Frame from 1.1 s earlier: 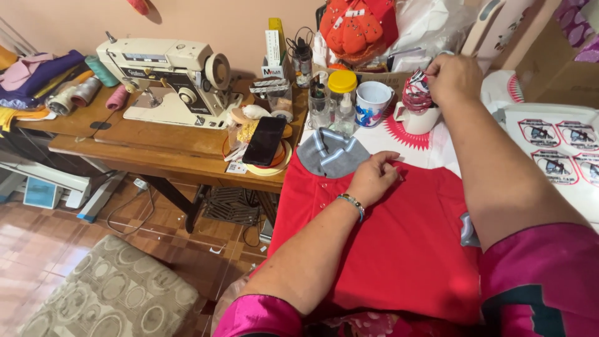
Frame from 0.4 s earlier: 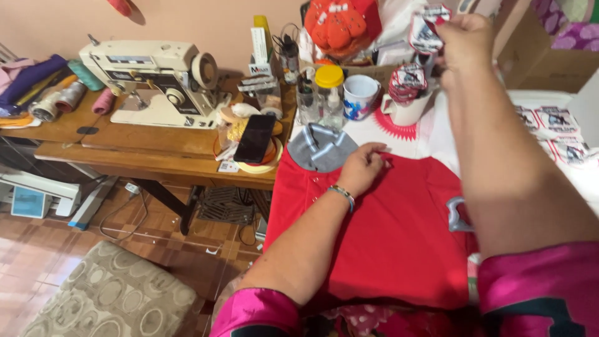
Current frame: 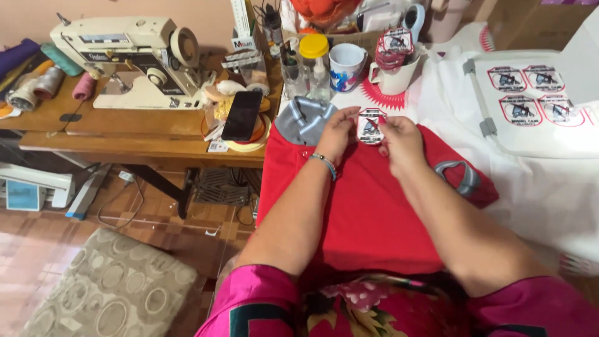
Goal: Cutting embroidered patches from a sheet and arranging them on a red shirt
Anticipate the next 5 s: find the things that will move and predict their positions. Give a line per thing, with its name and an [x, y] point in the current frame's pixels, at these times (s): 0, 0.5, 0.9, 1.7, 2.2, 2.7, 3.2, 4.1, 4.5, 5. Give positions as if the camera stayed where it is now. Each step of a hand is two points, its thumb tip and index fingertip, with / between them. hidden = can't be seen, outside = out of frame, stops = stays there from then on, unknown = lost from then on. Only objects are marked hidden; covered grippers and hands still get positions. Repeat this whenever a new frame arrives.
white embroidered patch with red border: [371, 126] [362, 154] [356, 195] [368, 201] stops
left hand: [352, 121]/[361, 111] [301, 166]/[310, 154] [303, 224]/[299, 195] [379, 239]/[367, 194] [384, 245]/[372, 198] [385, 245]/[375, 199] [330, 214]/[317, 181] [310, 216]/[294, 186] [372, 248]/[360, 204] [385, 250]/[369, 193]
right hand: [380, 121]/[384, 122] [378, 150]/[379, 149] [369, 190]/[367, 188] [377, 197]/[377, 193] [443, 181]/[443, 149] [425, 198]/[415, 178] [370, 215]/[363, 190] [371, 217]/[365, 190] [372, 217]/[366, 191] [380, 223]/[371, 190]

